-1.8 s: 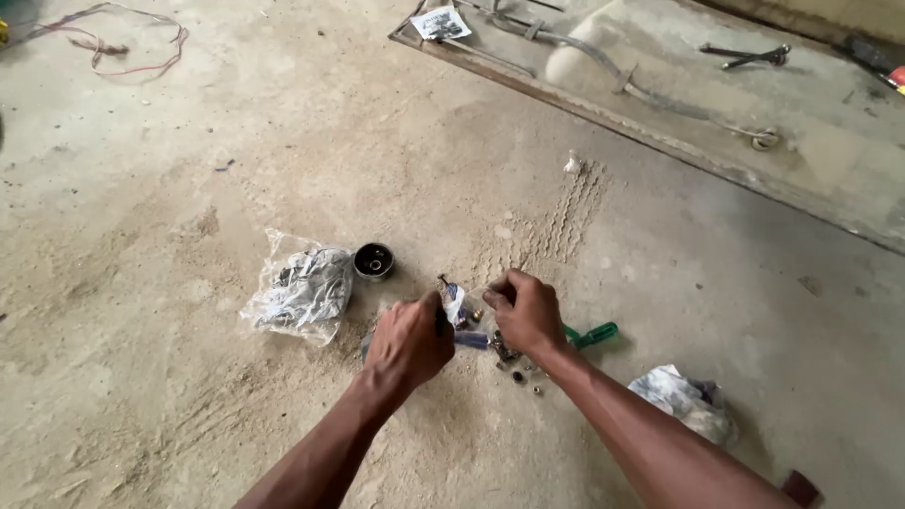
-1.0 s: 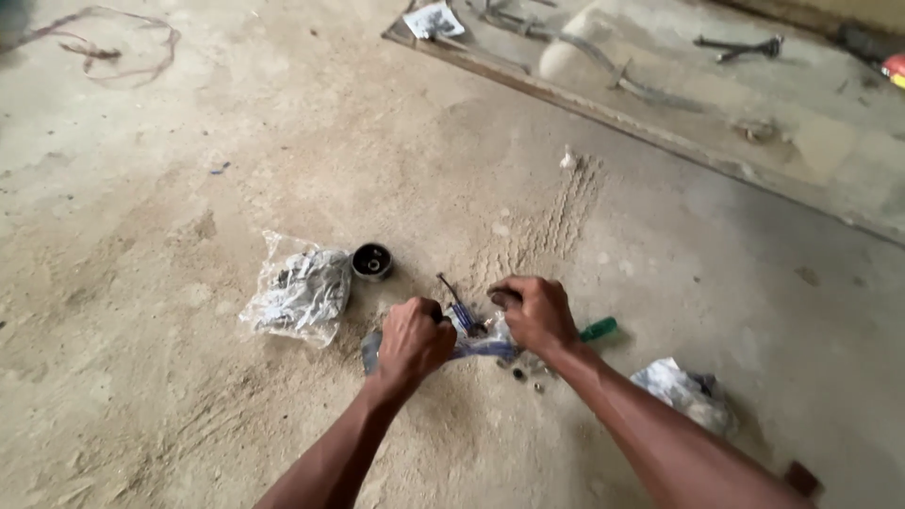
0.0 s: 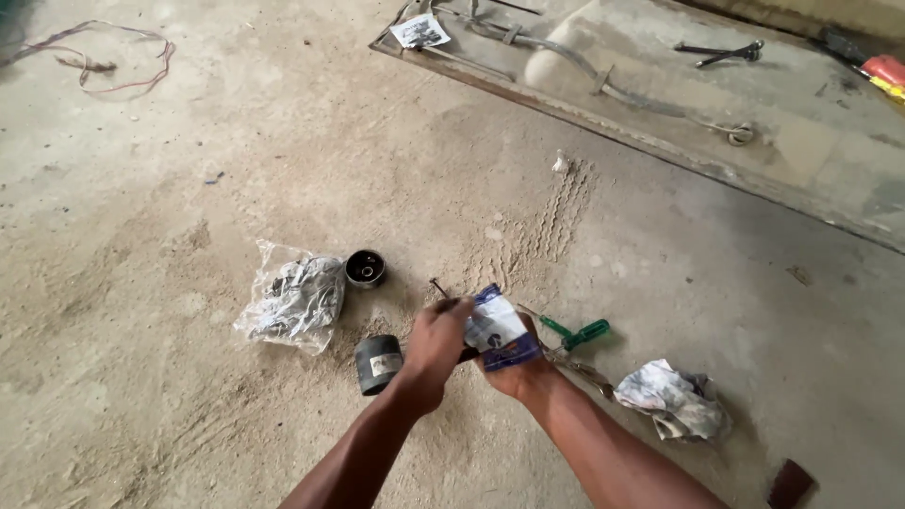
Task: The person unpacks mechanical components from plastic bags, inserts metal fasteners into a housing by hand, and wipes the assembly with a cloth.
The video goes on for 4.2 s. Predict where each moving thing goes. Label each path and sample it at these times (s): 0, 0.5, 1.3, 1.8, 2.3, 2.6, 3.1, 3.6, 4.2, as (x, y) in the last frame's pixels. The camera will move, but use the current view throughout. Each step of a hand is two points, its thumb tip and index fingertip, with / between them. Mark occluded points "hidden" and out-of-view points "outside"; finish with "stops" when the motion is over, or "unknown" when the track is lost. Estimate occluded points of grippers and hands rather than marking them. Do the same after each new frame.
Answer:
blue and white plastic packet: (498, 327) (484, 330) (399, 326) (451, 352) (479, 406) (480, 400) stops
metal brush holder plate with bolt: hidden hidden (508, 337) (512, 340) (480, 387) (482, 387) (486, 381) (479, 378) (474, 381)
left hand: (465, 303)/(480, 318) (444, 315)/(447, 307) (380, 303)/(424, 313) (425, 322)/(441, 320) (461, 365)/(453, 361) (457, 388)/(466, 365) (460, 384)/(471, 380) (452, 377)/(456, 385) (448, 377)/(452, 389)
right hand: (486, 304)/(471, 308) (487, 315)/(470, 317) (511, 318)/(492, 326) (509, 321)/(493, 336) (477, 367)/(464, 381) (474, 369)/(476, 384) (483, 368)/(478, 376) (494, 374)/(479, 371) (496, 371)/(479, 369)

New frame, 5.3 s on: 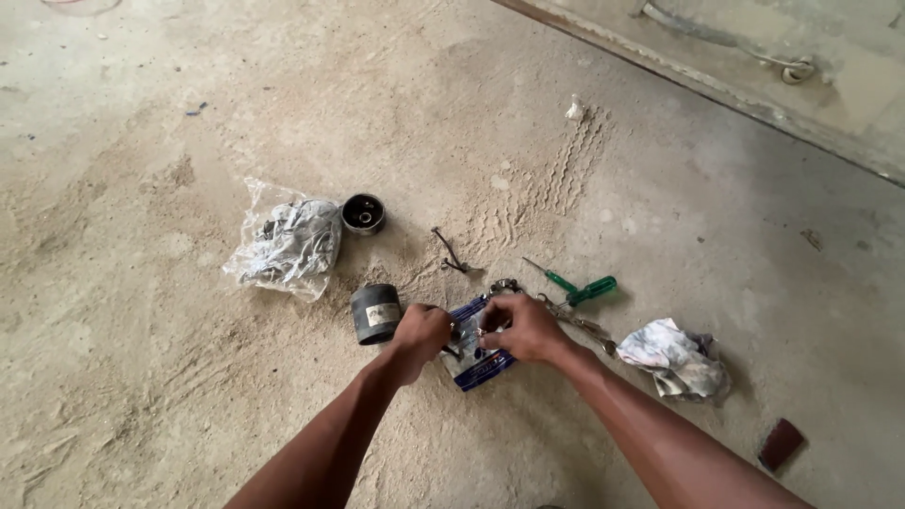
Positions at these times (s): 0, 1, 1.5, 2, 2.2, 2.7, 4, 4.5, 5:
metal brush holder plate with bolt: (488, 329) (461, 317) (462, 314) (455, 304) (462, 306) (472, 311) (459, 301) (456, 294) (450, 287)
left hand: (443, 325)/(448, 336) (459, 328)/(464, 316) (442, 299)/(445, 306) (437, 297)/(447, 302) (450, 303)/(463, 305) (462, 317)/(474, 319) (449, 312)/(448, 306) (446, 302)/(453, 313) (436, 282)/(444, 294)
right hand: (481, 344)/(485, 330) (472, 332)/(467, 324) (472, 314)/(467, 315) (471, 300)/(468, 303) (472, 296)/(468, 300) (473, 293)/(460, 293) (469, 301)/(462, 299) (465, 294)/(456, 274) (457, 302)/(447, 287)

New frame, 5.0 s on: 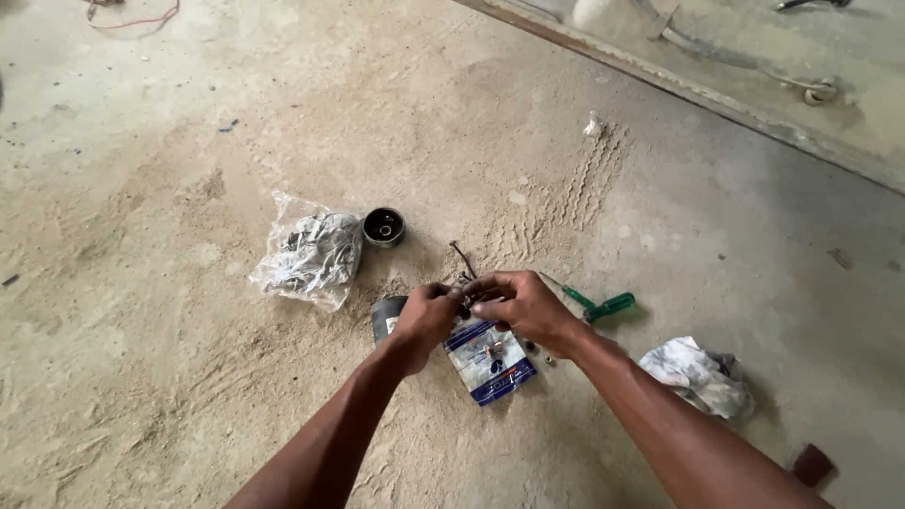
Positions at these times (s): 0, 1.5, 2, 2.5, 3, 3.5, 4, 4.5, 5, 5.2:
metal brush holder plate with bolt: (470, 300) (480, 305) (490, 300) (492, 308) (492, 308) (489, 309) (496, 311) (496, 315) (496, 323) (499, 317)
left hand: (456, 294)/(463, 306) (466, 283)/(471, 323) (486, 290)/(484, 323) (478, 289)/(492, 319) (487, 301)/(497, 325) (480, 294)/(497, 318) (486, 301)/(498, 326) (476, 302)/(501, 328) (479, 311)/(491, 335) (476, 296)/(493, 334)
right hand: (477, 314)/(467, 299) (494, 317)/(482, 298) (499, 309)/(488, 293) (502, 308)/(493, 296) (502, 313)/(492, 299) (497, 315)/(490, 300) (505, 317)/(490, 301) (508, 323)/(493, 305) stops

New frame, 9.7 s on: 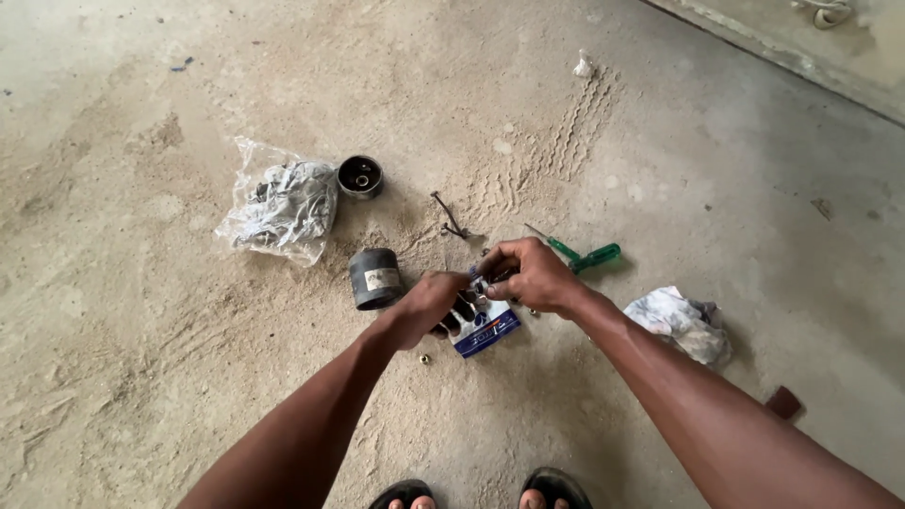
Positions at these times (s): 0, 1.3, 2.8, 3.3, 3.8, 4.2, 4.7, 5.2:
metal brush holder plate with bolt: (485, 283) (500, 284) (507, 273) (489, 267) (508, 266) (489, 257) (486, 241) (475, 250)
left hand: (466, 278)/(477, 305) (441, 329)/(447, 322) (461, 303)/(463, 290) (484, 295)/(486, 282) (448, 285)/(456, 259) (453, 268)/(459, 256) (454, 267)/(463, 259) (464, 280)/(470, 272)
right hand: (490, 293)/(480, 274) (507, 297)/(494, 278) (511, 287)/(507, 272) (499, 279)/(485, 259) (512, 269)/(506, 252) (493, 265)/(488, 249) (488, 252)/(488, 237) (487, 253)/(479, 235)

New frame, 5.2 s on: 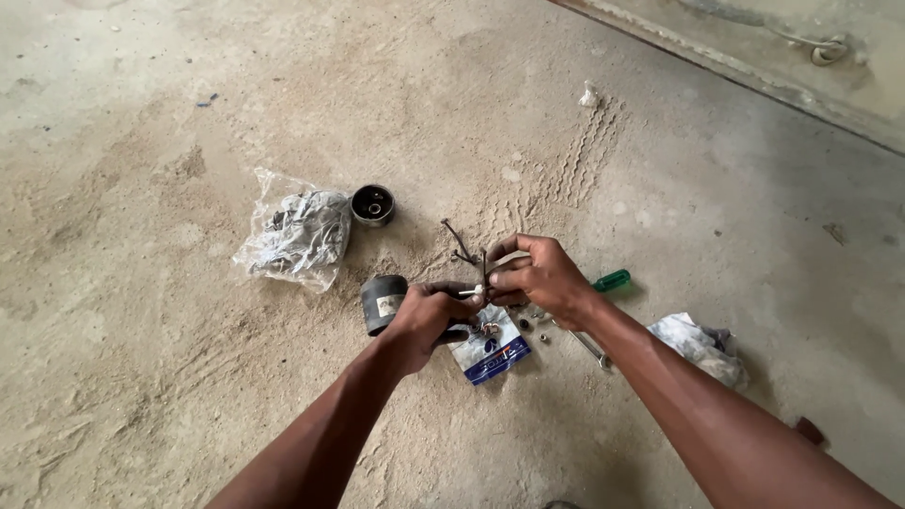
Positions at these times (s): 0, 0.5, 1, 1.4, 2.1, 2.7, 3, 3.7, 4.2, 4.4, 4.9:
metal brush holder plate with bolt: (485, 277) (482, 284) (467, 274) (471, 264) (487, 286) (486, 278) (515, 291) (492, 286) (493, 283) (497, 276) (502, 286)
black round cup housing: (372, 205) (372, 205) (372, 205) (372, 205) (372, 205) (372, 205) (372, 205) (369, 201) (386, 193) (400, 223) (358, 240)
left hand: (474, 306)/(480, 298) (478, 313)/(485, 307) (467, 303)/(462, 295) (451, 304)/(463, 294) (453, 312)/(457, 316) (468, 308)/(469, 308) (395, 276)/(407, 270) (372, 238)/(361, 181) (389, 233)/(367, 195) (426, 244)/(401, 224) (389, 250)/(340, 200)
right hand: (496, 280)/(489, 262) (493, 299)/(484, 264) (469, 301)/(466, 290) (481, 282)/(484, 285) (475, 305)/(476, 309) (479, 303)/(489, 309) (511, 309)/(518, 314) (482, 302)/(486, 303) (487, 300)/(490, 301) (493, 297)/(495, 298) (495, 309)/(497, 309)

